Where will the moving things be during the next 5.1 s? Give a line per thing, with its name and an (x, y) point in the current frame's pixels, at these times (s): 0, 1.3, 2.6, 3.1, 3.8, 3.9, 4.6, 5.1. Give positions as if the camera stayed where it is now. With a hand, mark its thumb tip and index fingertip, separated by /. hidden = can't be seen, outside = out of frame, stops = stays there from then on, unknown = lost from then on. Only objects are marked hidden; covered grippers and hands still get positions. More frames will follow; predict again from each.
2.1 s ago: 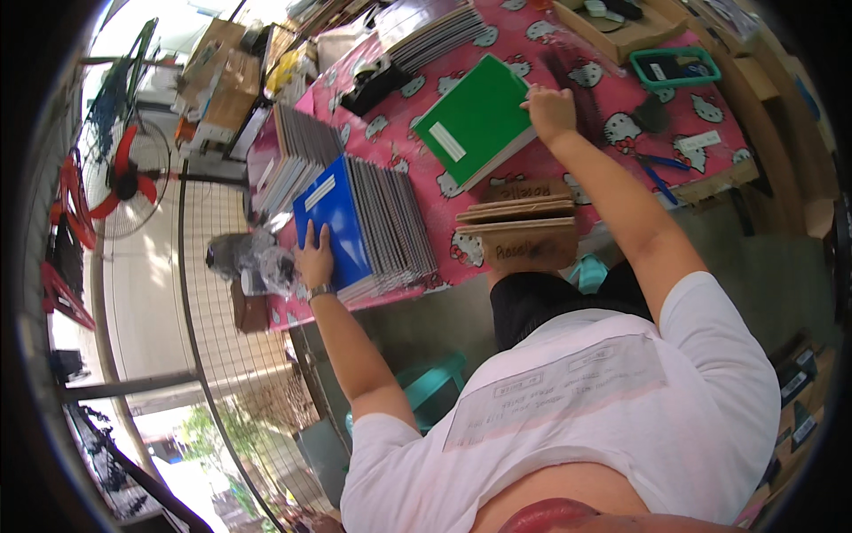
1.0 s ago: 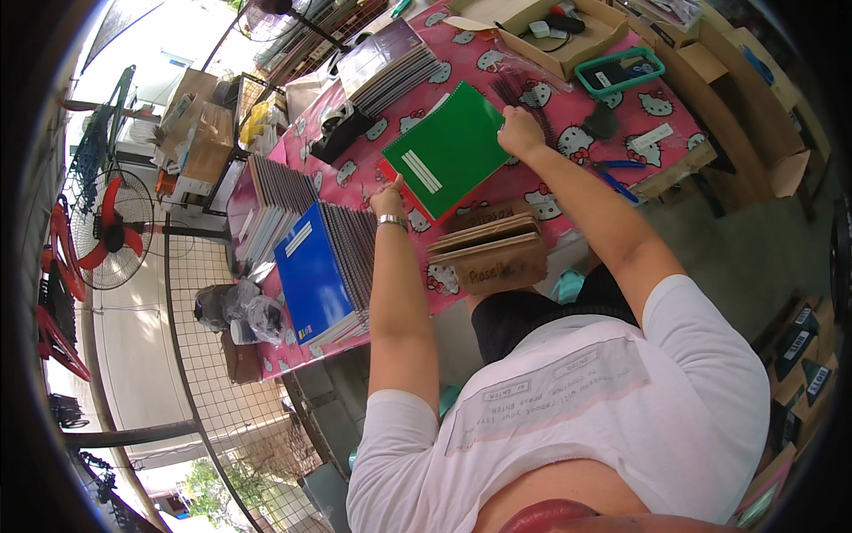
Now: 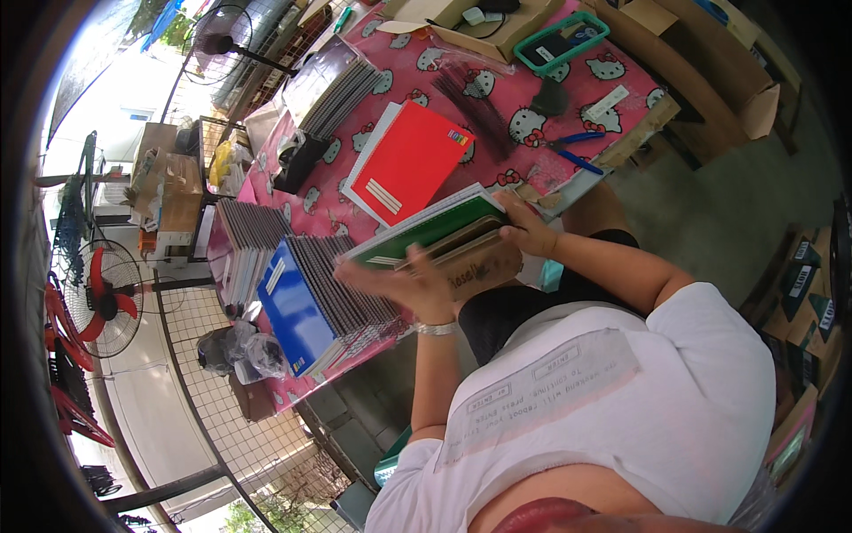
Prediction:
green notebook: (426, 229) (411, 244) (408, 247) (403, 255) (387, 256) (381, 265) (385, 263) (432, 239)
dark green rubber pad: (550, 99) (550, 99) (550, 99) (550, 99) (488, 105) (472, 113) (469, 203) (445, 210)
dark spiral binding coil: hidden hidden (504, 202) (530, 203) (526, 191) (550, 179) (527, 175) (523, 191)
left hand: (404, 243)/(363, 236) (468, 208)/(461, 195) (472, 211)/(464, 199) (472, 220)/(462, 207) (468, 219)/(449, 214) (462, 223)/(439, 222) (466, 232)/(445, 227) (431, 239)/(399, 241)
right hand: (493, 234)/(487, 208) (513, 188)/(490, 167) (496, 203)/(475, 198) (480, 201)/(470, 194) (528, 90)/(471, 79) (502, 95)/(443, 100) (480, 216)/(458, 218) (469, 216)/(447, 220)

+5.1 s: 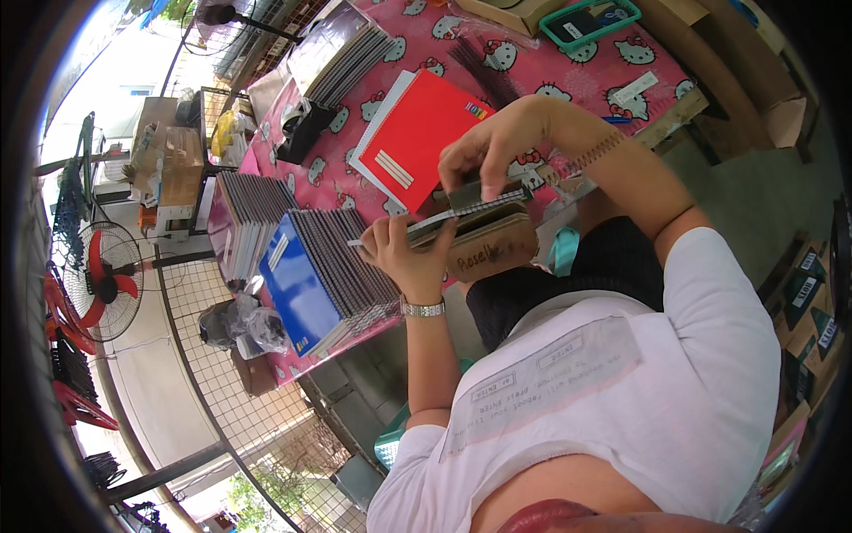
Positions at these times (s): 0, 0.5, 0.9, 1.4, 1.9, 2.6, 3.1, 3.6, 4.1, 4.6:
green notebook: (446, 221) (463, 221) (460, 222) (468, 209) (474, 210) (476, 194) (479, 172) (493, 162) (317, 225) (301, 281)
dark green rubber pad: (467, 197) (479, 195) (458, 200) (430, 199) (431, 200) (489, 94) (556, 84) stops
blue-handled pliers: (615, 120) (615, 120) (615, 120) (615, 120) (615, 120) (608, 140) (605, 148) (419, 256) (544, 149) (596, 147)
dark spiral binding coil: (549, 179) (553, 185) (541, 185) (508, 184) (514, 188) (477, 179) (457, 151) (462, 148) (291, 140) (322, 261)
left hand: (444, 221)/(411, 222) (469, 225)/(436, 218) (467, 228)/(436, 217) (430, 234)/(401, 225) (426, 231)/(406, 219) (407, 225)/(391, 213) (395, 208)/(390, 197) (408, 223)/(400, 207) (279, 322)/(272, 316) (299, 347)/(291, 343)
right hand: (491, 202)/(464, 203) (497, 205)/(472, 205) (482, 207)/(454, 209) (461, 197)/(431, 212) (460, 208)/(432, 207) (490, 117)/(478, 95) (599, 158)/(602, 126) (440, 249)/(426, 216) (549, 155)/(546, 130) (443, 104)/(458, 81)

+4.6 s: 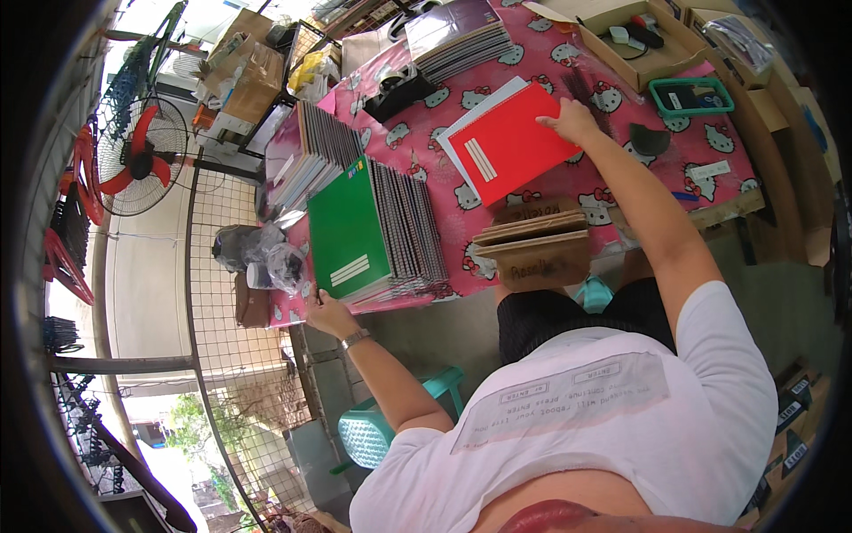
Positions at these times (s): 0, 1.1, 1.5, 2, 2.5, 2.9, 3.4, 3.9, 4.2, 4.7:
red notebook: (514, 141) (507, 137) (500, 146) (470, 138) (514, 200) (516, 212) (532, 199) (530, 195) (520, 212) (517, 217)
dark spiral binding coil: hidden hidden hidden hidden hidden hidden hidden hidden (601, 285) (618, 186)
left hand: (319, 292)/(312, 285) (479, 165)/(478, 168) (473, 174)/(470, 169) (447, 166)/(446, 160) (443, 217)/(428, 200) (465, 238)/(440, 226) (565, 218)/(566, 192) (547, 188)/(543, 154) (575, 200)/(564, 190) (577, 201)/(566, 190)
right hand: (543, 119)/(561, 104) (541, 111)/(550, 101) (533, 113)/(535, 106) (496, 124)/(497, 93) (562, 208)/(561, 177) (560, 221)/(558, 194) (595, 100)/(601, 99) (623, 100)/(616, 91) (605, 221)/(605, 182) (615, 188)/(600, 175)

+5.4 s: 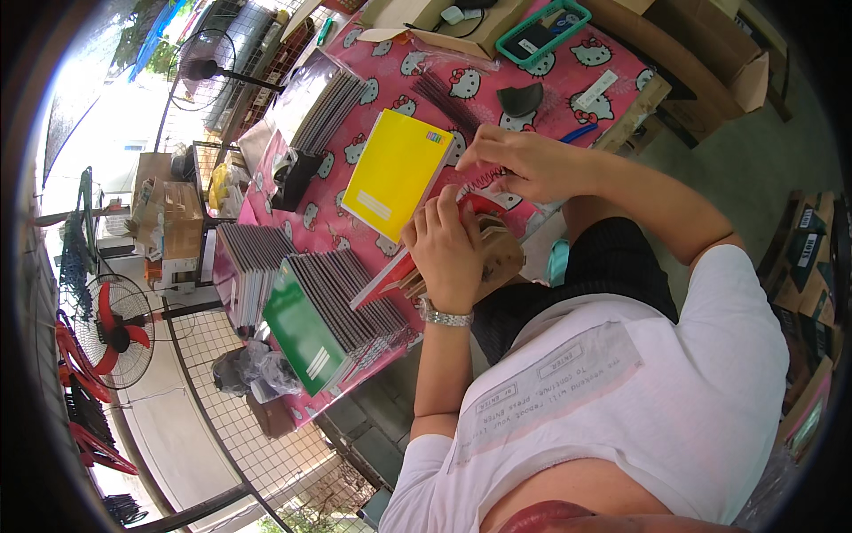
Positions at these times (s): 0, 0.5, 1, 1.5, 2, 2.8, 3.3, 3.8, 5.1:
red notebook: (405, 259) (410, 257) (403, 259) (392, 267) (392, 270) (385, 280) (429, 241) (441, 235) (443, 240)
dark green rubber pad: (520, 99) (546, 131) (579, 180) (462, 164) (472, 187) (456, 215) (418, 216) (446, 199) (429, 181)
dark spiral binding coil: (493, 176) (527, 175) (534, 192) (506, 152) (512, 189) (527, 202) (506, 199) (514, 192) (499, 195)
left hand: (467, 204)/(453, 191) (476, 211)/(464, 198) (479, 214)/(465, 206) (463, 216)/(446, 214) (462, 223)/(441, 222) (455, 241)/(427, 237) (427, 256)/(389, 260) (445, 240)/(408, 246) (438, 252)/(405, 254)
right hand: (486, 181)/(464, 165) (480, 119)/(478, 103) (584, 146)/(549, 155) (473, 151)/(425, 161) (477, 200)/(439, 208) (471, 230)/(429, 242) (436, 215)/(405, 228) (454, 204)/(462, 195) (436, 171)/(437, 171)

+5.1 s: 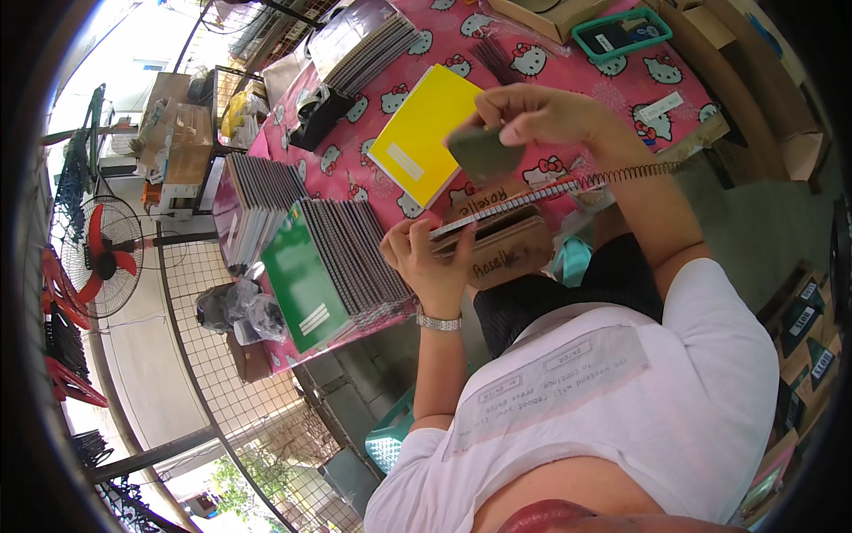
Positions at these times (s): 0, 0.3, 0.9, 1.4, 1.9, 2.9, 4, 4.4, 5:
red notebook: (479, 217) (481, 214) (487, 213) (513, 211) (505, 208) (497, 185) (386, 230) (278, 300) (302, 272)
dark green rubber pad: (485, 153) (484, 179) (449, 207) (464, 212) (449, 217) (568, 93) stops
blue-handled pliers: (647, 140) (647, 140) (647, 140) (647, 140) (642, 147) (631, 162) (545, 203) (630, 149) (630, 149)
dark spiral binding coil: (559, 188) (548, 189) (532, 196) (553, 207) (545, 198) (479, 168) (361, 237) (295, 278) (324, 256)
left hand: (470, 229)/(436, 223) (462, 228)/(432, 225) (439, 237)/(411, 231) (448, 238)/(431, 229) (442, 238)/(424, 225) (416, 216)/(408, 206) (295, 271)/(277, 266) (242, 213)/(239, 202) (288, 276)/(275, 266)
right hand: (499, 145)/(498, 145) (515, 205)/(475, 191) (485, 209)/(440, 210) (492, 215)/(450, 214) (476, 202)/(436, 210) (605, 162)/(609, 134) (539, 208)/(536, 188) (503, 99)/(505, 85) (477, 109)/(486, 97)

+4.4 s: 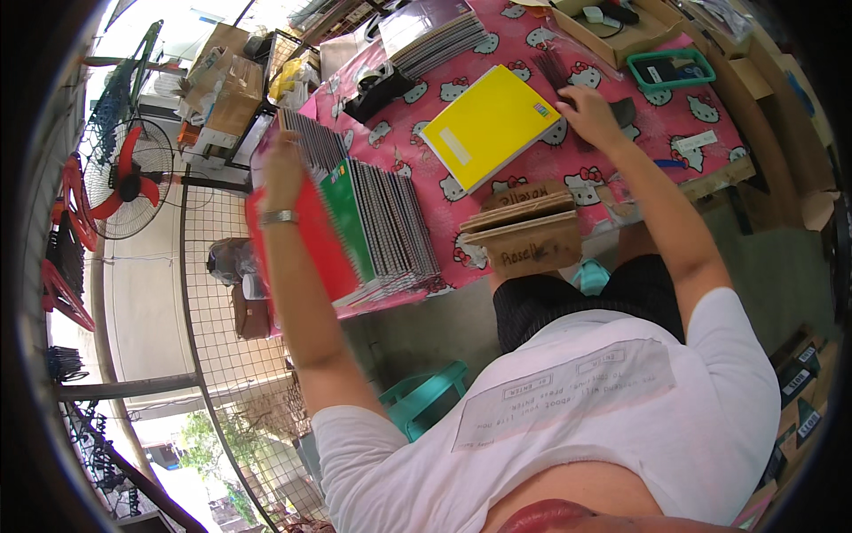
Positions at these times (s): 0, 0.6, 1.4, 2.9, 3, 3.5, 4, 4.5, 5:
red notebook: (306, 247) (331, 231) (339, 230) stops
yellow notebook: (489, 127) (485, 124) (455, 137) (494, 207) (501, 203) (495, 205) (493, 210) stops
dark spiral binding coil: (334, 224) (359, 218) hidden (367, 212) stops
dark spiral binding coil: hidden hidden hidden hidden hidden hidden hidden (555, 88) (604, 171)
left hand: (290, 157)/(289, 146) (316, 233)/(304, 221) (422, 102)/(394, 77) (574, 184)/(551, 190) (581, 182)/(560, 187) (562, 197)/(561, 180) stops
right hand: (559, 108)/(562, 96) (532, 113)/(542, 105) (515, 129)/(519, 105) (536, 92)/(541, 78) (556, 77)/(567, 66) (582, 96)/(566, 82) (566, 89)/(567, 81) (545, 74)/(541, 69) (594, 182)/(585, 171)

